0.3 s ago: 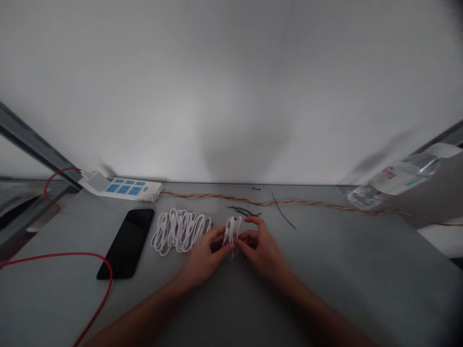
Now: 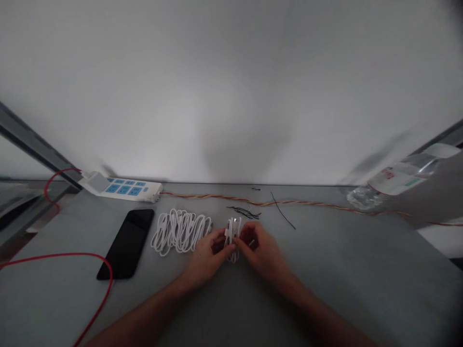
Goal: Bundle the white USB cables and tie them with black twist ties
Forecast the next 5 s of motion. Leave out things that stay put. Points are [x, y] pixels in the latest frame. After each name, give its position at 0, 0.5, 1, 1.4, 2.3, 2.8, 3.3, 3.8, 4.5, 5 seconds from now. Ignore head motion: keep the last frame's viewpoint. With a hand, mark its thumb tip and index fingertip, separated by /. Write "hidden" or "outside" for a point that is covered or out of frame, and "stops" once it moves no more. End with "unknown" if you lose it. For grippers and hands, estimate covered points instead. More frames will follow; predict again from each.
white USB cable: [232, 237] [234, 238] [236, 233] [239, 233] [235, 227] stops
left hand: [236, 244]/[237, 230] [235, 242]/[237, 230] [221, 229]/[222, 221] [206, 222]/[205, 212] [215, 231]/[219, 226] [217, 236]/[223, 233] [218, 237]/[224, 235] [218, 238]/[224, 235] [219, 238]/[224, 235] [217, 234]/[220, 230]
right hand: [236, 238]/[238, 234] [236, 238]/[236, 234] [253, 222]/[253, 224] [271, 208]/[265, 215] [251, 232]/[245, 229] [250, 238]/[244, 237] [249, 241]/[243, 240] [249, 240]/[243, 240] [248, 241]/[243, 239] [249, 233]/[244, 233]

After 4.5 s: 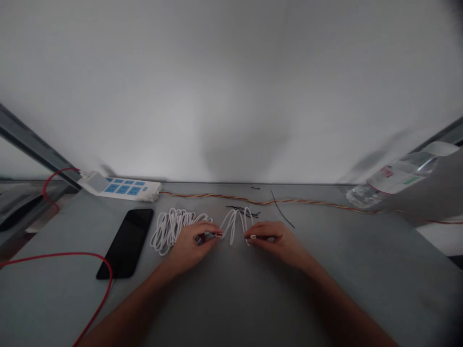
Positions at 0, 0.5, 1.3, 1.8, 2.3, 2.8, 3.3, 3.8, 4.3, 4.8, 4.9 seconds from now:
left hand: [219, 237]/[224, 234] [216, 234]/[220, 229] [219, 242]/[212, 230] [220, 232]/[205, 230] [231, 240]/[219, 232] [225, 232]/[219, 221] [213, 222]/[208, 227] [230, 238]/[214, 242] [224, 233]/[206, 238] [225, 234]/[219, 226] [225, 234]/[219, 229]
right hand: [248, 240]/[242, 238] [248, 232]/[243, 232] [249, 247]/[257, 237] [245, 243]/[249, 233] [234, 238]/[252, 231] [240, 230]/[257, 227] [243, 225]/[260, 226] [240, 231]/[255, 231] [238, 231]/[257, 233] [243, 225]/[264, 227] [245, 224]/[265, 228]

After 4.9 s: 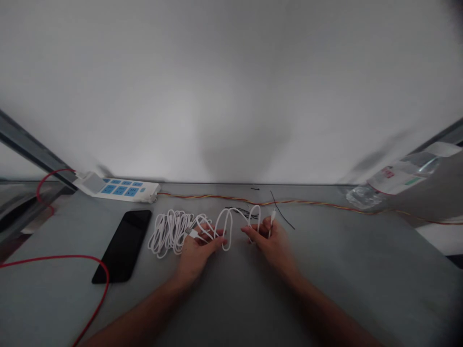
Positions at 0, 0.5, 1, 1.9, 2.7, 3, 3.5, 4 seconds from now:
white USB cable: [229, 227] [228, 225] [229, 225] [228, 225] [226, 236] [231, 238] [223, 236] [224, 237]
left hand: [225, 236]/[218, 230] [223, 235]/[216, 231] [223, 235]/[215, 228] [223, 234]/[215, 227] [227, 246]/[236, 230] [238, 254]/[245, 235] [231, 249]/[233, 241] [231, 251]/[235, 243]
right hand: [244, 225]/[265, 229] [245, 224]/[266, 231] [245, 226]/[266, 231] [246, 225]/[266, 229] [230, 243]/[222, 240] [233, 241]/[229, 255] [254, 210]/[248, 204] [257, 204]/[252, 206]

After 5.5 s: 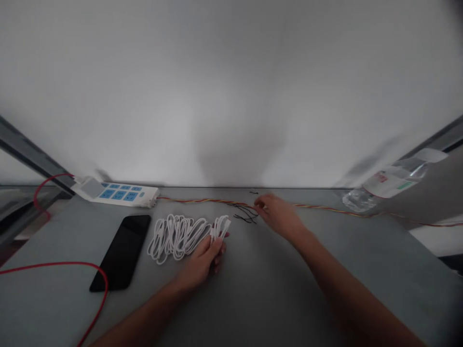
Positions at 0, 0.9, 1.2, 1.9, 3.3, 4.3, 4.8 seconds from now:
white USB cable: [218, 232] [221, 233] [221, 234] [227, 239] [236, 241] [234, 239] [229, 238]
black twist tie: [247, 206] [243, 230] [233, 235] hidden hidden hidden hidden
left hand: [222, 236]/[228, 236] [220, 234]/[222, 241] [220, 237]/[220, 241] [222, 240]/[224, 254] [226, 246]/[233, 246] [230, 251]/[231, 236] [227, 242]/[228, 237]
right hand: [256, 205]/[255, 205] [254, 232]/[254, 235] [236, 240]/[231, 235] [225, 247]/[221, 250] [228, 243]/[230, 250] [229, 246]/[231, 250] [230, 244]/[231, 254]

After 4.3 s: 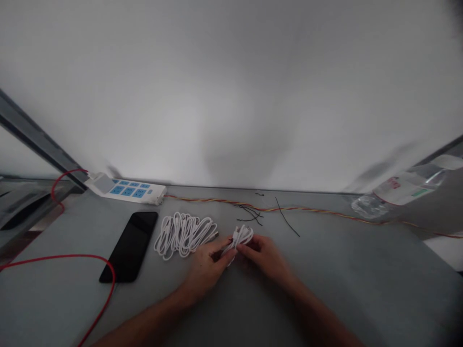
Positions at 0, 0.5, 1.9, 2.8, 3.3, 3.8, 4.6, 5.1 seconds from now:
white USB cable: [239, 239] [235, 238] [238, 237] [241, 235] [239, 241] [238, 243] [231, 248] [229, 243]
left hand: [236, 251]/[237, 236] [233, 242]/[234, 236] [227, 258]/[236, 241] [234, 260]/[240, 240] [236, 256]/[241, 238] [238, 251]/[244, 239] [238, 250]/[240, 252] [239, 250]/[239, 252]

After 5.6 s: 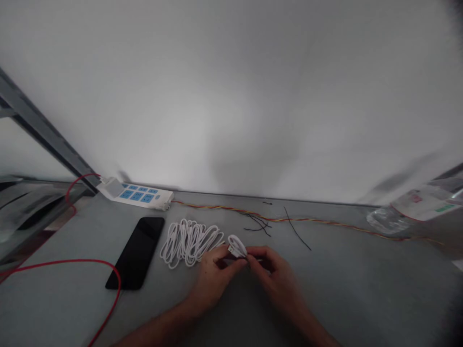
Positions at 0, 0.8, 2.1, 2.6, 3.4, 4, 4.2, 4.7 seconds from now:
white USB cable: [238, 249] [298, 248] stops
white USB cable: [212, 239] [236, 255] [248, 249] [246, 249] [250, 248] [251, 259] [252, 257] [255, 257]
left hand: [244, 259]/[246, 258] [227, 249]/[228, 238] [221, 250]/[229, 249] [228, 261]/[227, 259] [224, 251]/[230, 241] [236, 262]/[238, 265] [226, 236]/[223, 245] [224, 236]/[226, 246]
right hand: [247, 255]/[243, 253] [260, 256]/[254, 249] [271, 234]/[268, 224] [266, 238]/[262, 229] [266, 239]/[267, 235] [254, 252]/[253, 261] [263, 257]/[262, 264] [267, 256]/[266, 264]

